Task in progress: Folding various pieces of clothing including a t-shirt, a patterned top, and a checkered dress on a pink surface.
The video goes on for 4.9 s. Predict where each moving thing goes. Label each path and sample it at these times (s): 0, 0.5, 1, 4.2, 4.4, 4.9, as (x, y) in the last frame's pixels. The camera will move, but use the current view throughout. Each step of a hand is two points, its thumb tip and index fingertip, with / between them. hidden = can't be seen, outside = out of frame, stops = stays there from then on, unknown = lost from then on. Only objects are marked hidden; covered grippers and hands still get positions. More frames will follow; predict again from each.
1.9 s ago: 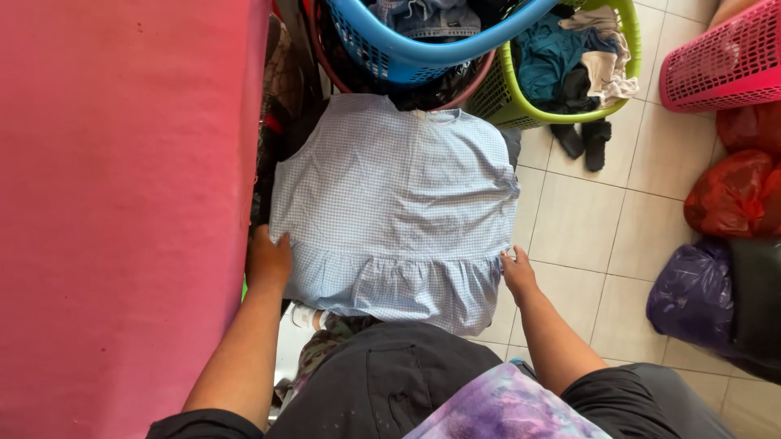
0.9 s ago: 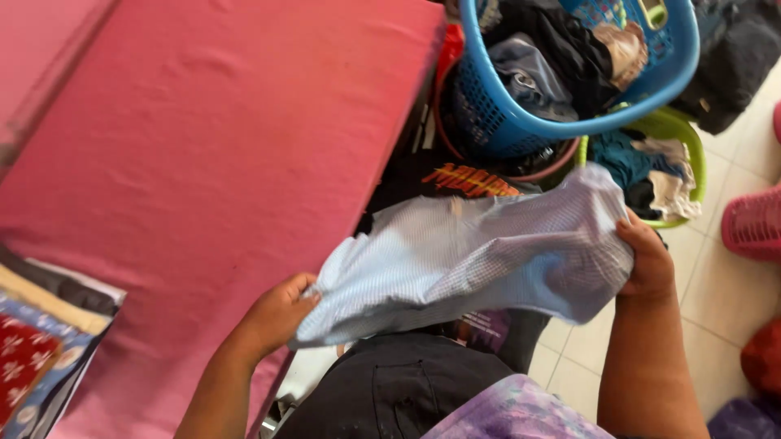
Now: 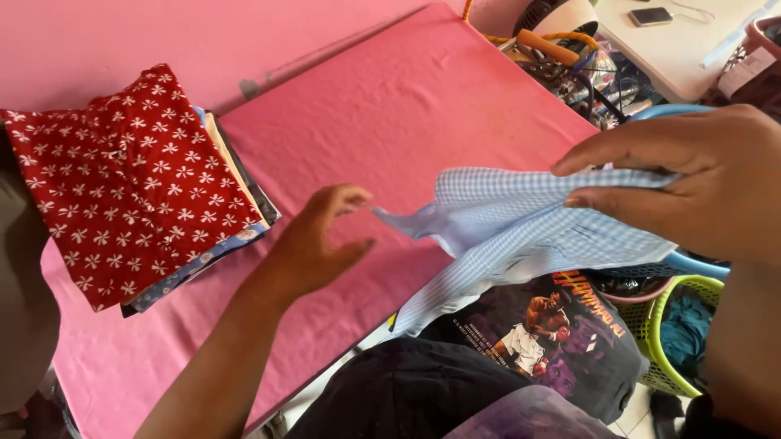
light blue checkered dress: (525, 232) (537, 276) (364, 255) (383, 25) (379, 121) (392, 161)
left hand: (376, 241)/(368, 199) (388, 245)/(373, 238) (154, 254)/(153, 241) (141, 75)/(123, 46) (279, 209)/(283, 192) (305, 268)/(314, 256)
right hand: (565, 211)/(562, 177) (609, 253)/(591, 223) (563, 217)/(560, 189) (609, 24)/(612, 6) (537, 118)/(540, 104) (523, 192)/(525, 184)

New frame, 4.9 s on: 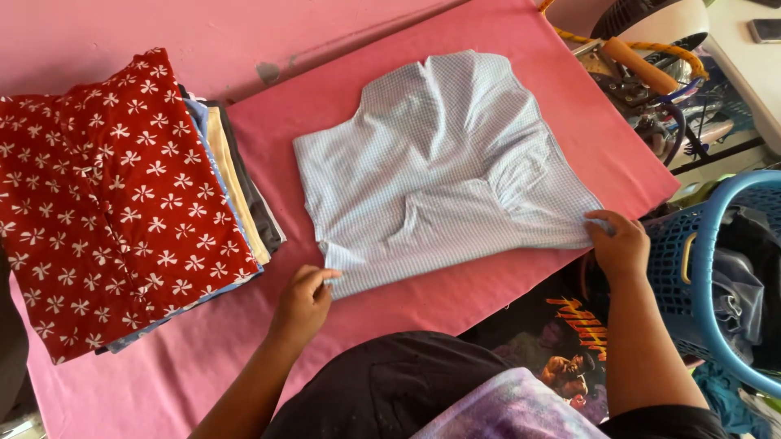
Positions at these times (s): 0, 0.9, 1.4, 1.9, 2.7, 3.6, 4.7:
light blue checkered dress: (442, 171) (447, 176) (438, 181) (423, 190) (451, 186) (446, 202) (461, 223)
left hand: (327, 286)/(338, 275) (387, 302)/(400, 270) (369, 275)/(381, 257) (323, 174)/(297, 167) (326, 204)/(326, 198) (323, 211)/(319, 200) (327, 249)/(331, 237)
right hand: (588, 227)/(592, 217) (446, 265)/(439, 231) (564, 169)/(575, 157) (475, 82)/(491, 56) (576, 84)/(597, 81) (541, 102)/(536, 97) (597, 244)/(599, 238)

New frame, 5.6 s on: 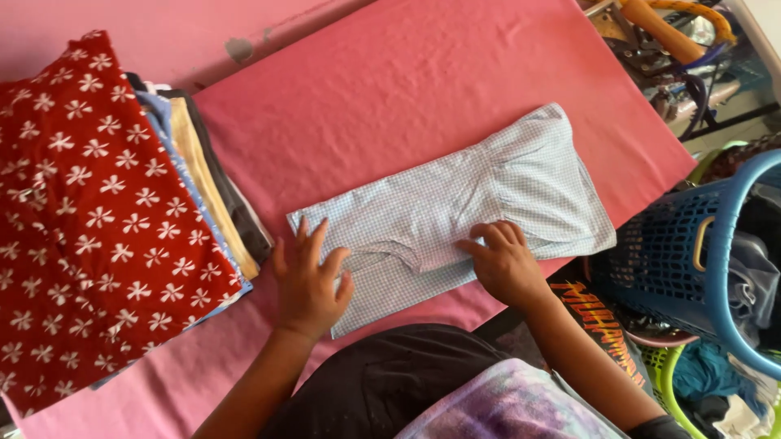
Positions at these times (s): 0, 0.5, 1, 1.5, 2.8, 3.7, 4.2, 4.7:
light blue checkered dress: (454, 213) (453, 218) (459, 211) (450, 222) (456, 210) (438, 216) (389, 219) (381, 233)
left hand: (346, 272)/(345, 250) (420, 283)/(440, 251) (419, 277)/(435, 250) (338, 258)/(359, 231) (458, 237)/(437, 177) (425, 216)/(410, 172) (335, 224)/(351, 217) (347, 254)/(338, 243)
right hand: (479, 261)/(461, 248) (580, 227)/(558, 196) (609, 206)/(584, 183) (601, 226)/(581, 198) (546, 182)/(596, 166) (469, 210)/(458, 162) (357, 267)/(349, 239) (412, 230)/(407, 198)

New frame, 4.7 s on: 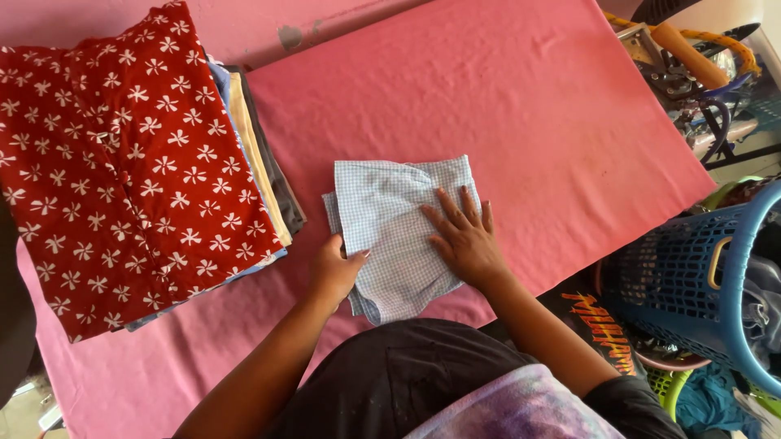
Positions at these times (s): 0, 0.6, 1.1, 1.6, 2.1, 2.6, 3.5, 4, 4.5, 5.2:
light blue checkered dress: (403, 234) (421, 226) (504, 176) (463, 254) (460, 277) (459, 273) (458, 271) (462, 269) (458, 303) (165, 156)
left hand: (368, 251)/(359, 241) (376, 239)/(391, 243) (349, 232)/(373, 230) (383, 276)/(369, 275) (387, 311)/(373, 313) (425, 241)/(410, 224) (434, 221)/(424, 205) (420, 239)/(394, 211) (411, 282)/(423, 274) (64, 224)/(66, 166)
right hand: (433, 235)/(431, 203) (473, 217)/(476, 197) (475, 245)/(471, 234) (438, 333)/(433, 318) (459, 344)/(463, 328) (530, 258)/(545, 261) (521, 253)/(531, 260) (518, 275)/(543, 275) (497, 306)/(487, 295) (262, 170)/(246, 114)

